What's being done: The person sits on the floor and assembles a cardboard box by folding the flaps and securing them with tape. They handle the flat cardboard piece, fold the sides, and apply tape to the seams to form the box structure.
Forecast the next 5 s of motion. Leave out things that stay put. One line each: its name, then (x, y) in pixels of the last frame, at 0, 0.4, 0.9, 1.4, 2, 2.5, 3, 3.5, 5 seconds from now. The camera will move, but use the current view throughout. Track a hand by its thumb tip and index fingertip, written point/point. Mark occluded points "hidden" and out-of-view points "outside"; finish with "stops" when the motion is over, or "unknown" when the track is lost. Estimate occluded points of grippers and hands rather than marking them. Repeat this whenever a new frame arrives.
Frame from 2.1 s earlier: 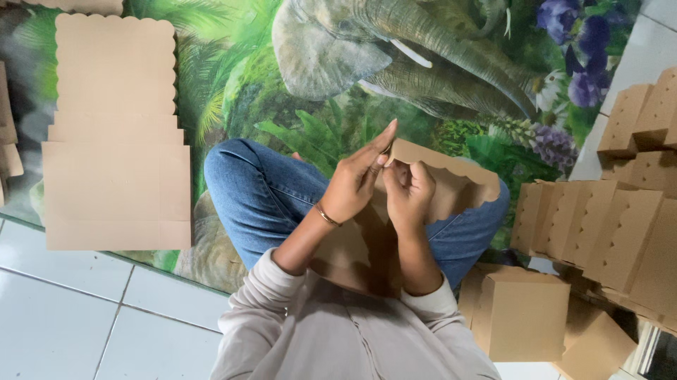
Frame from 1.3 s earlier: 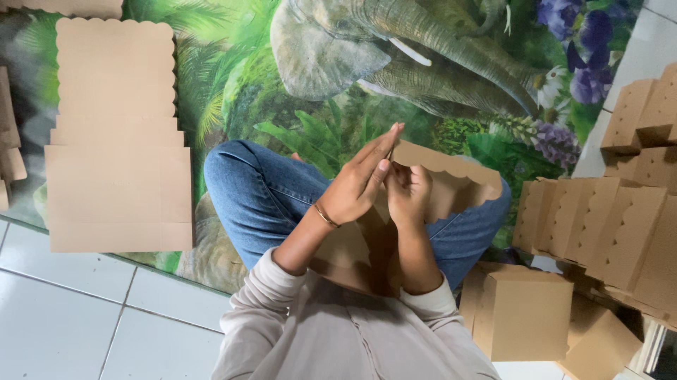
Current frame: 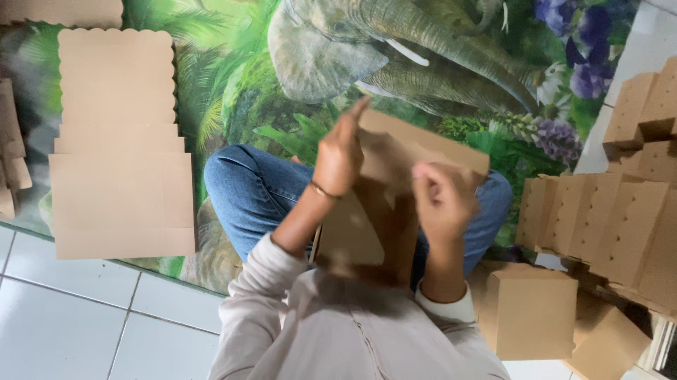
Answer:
folded brown cardboard box: (394, 195) (384, 101) (365, 110) (361, 115) (372, 99) (373, 95) (371, 94) (374, 86) (348, 137)
left hand: (351, 126)/(368, 95) (347, 48)/(356, 25) (304, 103)/(309, 97) (328, 119)/(312, 130) (332, 111)/(329, 124) (335, 109)/(332, 83) (348, 67)/(347, 45) (354, 51)/(356, 50) (294, 132)/(296, 124)
right hand: (417, 170)/(418, 166) (462, 85)/(457, 59) (413, 142)/(401, 112) (379, 148)/(409, 132) (393, 139)/(412, 132) (389, 135)/(408, 108) (407, 86)/(417, 63) (403, 65)/(405, 57) (389, 142)/(384, 132)

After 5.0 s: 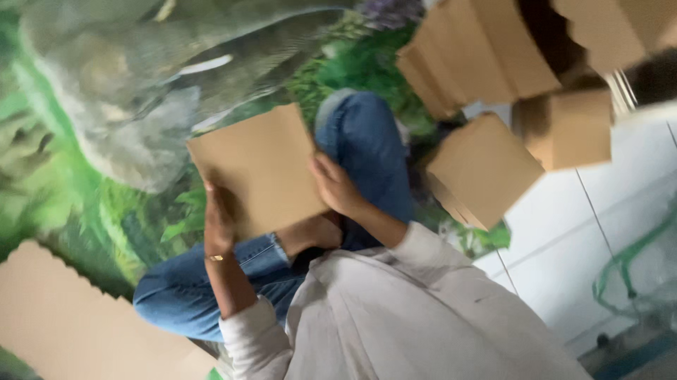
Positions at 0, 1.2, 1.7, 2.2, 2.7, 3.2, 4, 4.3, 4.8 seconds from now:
folded brown cardboard box: (259, 172) (507, 311) stops
scalloped cardboard box blank: (74, 332) (74, 332) (74, 332) (319, 115) (257, 142) (264, 138) (279, 111) (277, 105) (267, 112)
left hand: (206, 180)/(216, 168) (405, 261)/(407, 241) (290, 212)/(278, 197) (283, 202)/(275, 194) (241, 209)/(205, 182) (301, 194)/(304, 185) (299, 179)/(300, 185) (283, 163)/(286, 167) (251, 172)/(254, 173)
right hand: (315, 161)/(309, 153) (517, 301)/(506, 296) (296, 236)/(289, 223) (296, 216)/(291, 193) (283, 205)/(272, 200) (366, 210)/(357, 203) (319, 180)/(320, 183) (326, 164)/(326, 157) (359, 172)/(360, 153)

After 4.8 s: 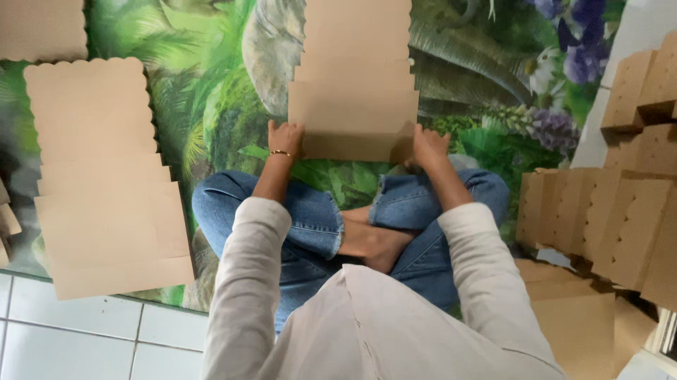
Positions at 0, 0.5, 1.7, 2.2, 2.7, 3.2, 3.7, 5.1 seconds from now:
scalloped cardboard box blank: (354, 65) (355, 72) (374, 50) (347, 71) (347, 74) (349, 77) (373, 47) (379, 100)
left hand: (298, 134)/(301, 136) (345, 109)/(343, 109) (398, 147)/(395, 104) (356, 130)/(353, 104) (305, 114)/(291, 96) (300, 110)/(284, 97) (270, 67)/(264, 52) (326, 148)/(325, 148)
right hand: (414, 150)/(418, 130) (380, 176)/(374, 174) (384, 36)/(378, 9) (384, 116)/(419, 98) (371, 112)/(386, 94) (403, 102)/(421, 91) (427, 100)/(433, 94) (368, 148)/(363, 144)

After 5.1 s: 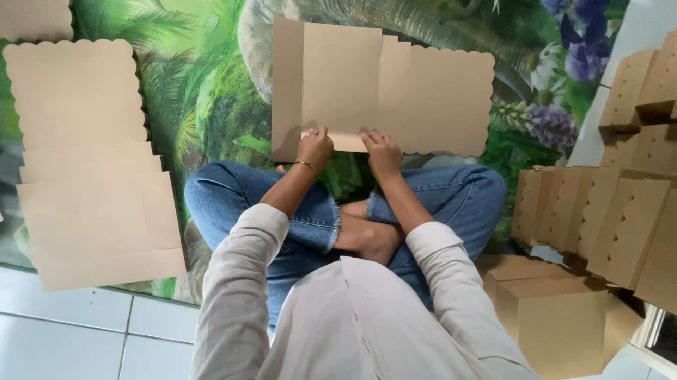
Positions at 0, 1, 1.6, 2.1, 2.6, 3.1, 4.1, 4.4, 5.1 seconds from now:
scalloped cardboard box blank: (381, 93) (380, 92) (380, 90) (379, 90) (394, 86) (390, 81) (335, 88) (337, 83) (336, 81)
left hand: (323, 142)/(322, 141) (333, 137)/(295, 113) (328, 133)/(283, 107) (302, 132)/(260, 114) (292, 120)/(290, 118) (287, 125)/(286, 121) (238, 98)/(218, 93) (316, 131)/(327, 130) (327, 135)/(326, 128)
right hand: (367, 142)/(362, 138) (349, 133)/(379, 117) (350, 132)/(384, 106) (382, 127)/(403, 112) (319, 135)/(312, 126) (310, 125)/(317, 120) (354, 159)/(350, 138) (351, 151)/(351, 135) (353, 135)/(355, 131)

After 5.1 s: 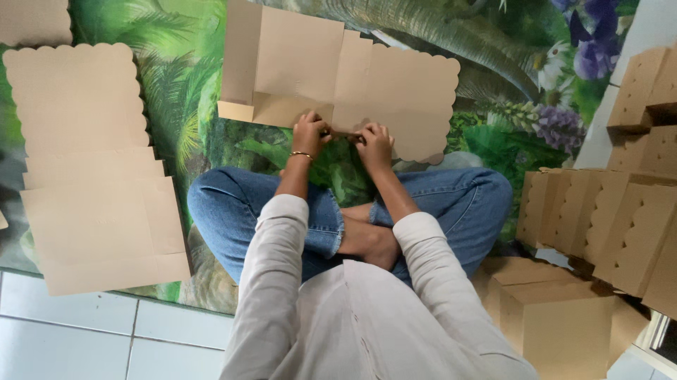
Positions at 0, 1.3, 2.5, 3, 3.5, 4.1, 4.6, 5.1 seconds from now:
scalloped cardboard box blank: (338, 84) (317, 86) (311, 80) (297, 80) stops
left hand: (330, 139)/(328, 132) (334, 147)/(337, 138) (339, 143)/(340, 142) (350, 138)/(350, 136) (356, 133)/(350, 130) (341, 133)/(329, 109) (366, 141)/(371, 133) (395, 153)/(397, 129)
right hand: (356, 140)/(358, 136) (339, 151)/(338, 145) (403, 158)/(403, 158) (381, 142)/(380, 137) (379, 132)/(383, 128) (388, 132)/(401, 122) (405, 135)/(412, 129) (405, 142)/(406, 136)

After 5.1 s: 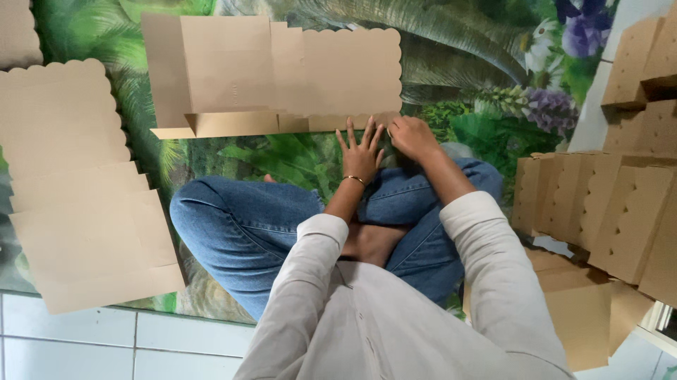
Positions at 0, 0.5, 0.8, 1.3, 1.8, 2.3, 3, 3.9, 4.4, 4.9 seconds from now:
scalloped cardboard box blank: (275, 78) (277, 79) (277, 80) (321, 53) (348, 48) (350, 54) (348, 51) (347, 50) (346, 45) (388, 93)
left hand: (383, 149)/(383, 124) (385, 153)/(385, 126) (381, 154)/(359, 140) (325, 157)/(303, 123) (328, 157)/(331, 140) (325, 149)/(326, 143) (314, 140)/(313, 137) (294, 135)/(279, 121) (349, 135)/(307, 140) (298, 140)/(288, 111)
right hand: (393, 137)/(394, 130) (394, 127)/(404, 109) (393, 128)/(397, 124) (382, 166)/(376, 144) (346, 149)/(346, 145) (347, 150)/(344, 146) (348, 148)/(347, 140) (373, 139)/(384, 129) (368, 150)/(370, 143) (368, 144)/(357, 125)

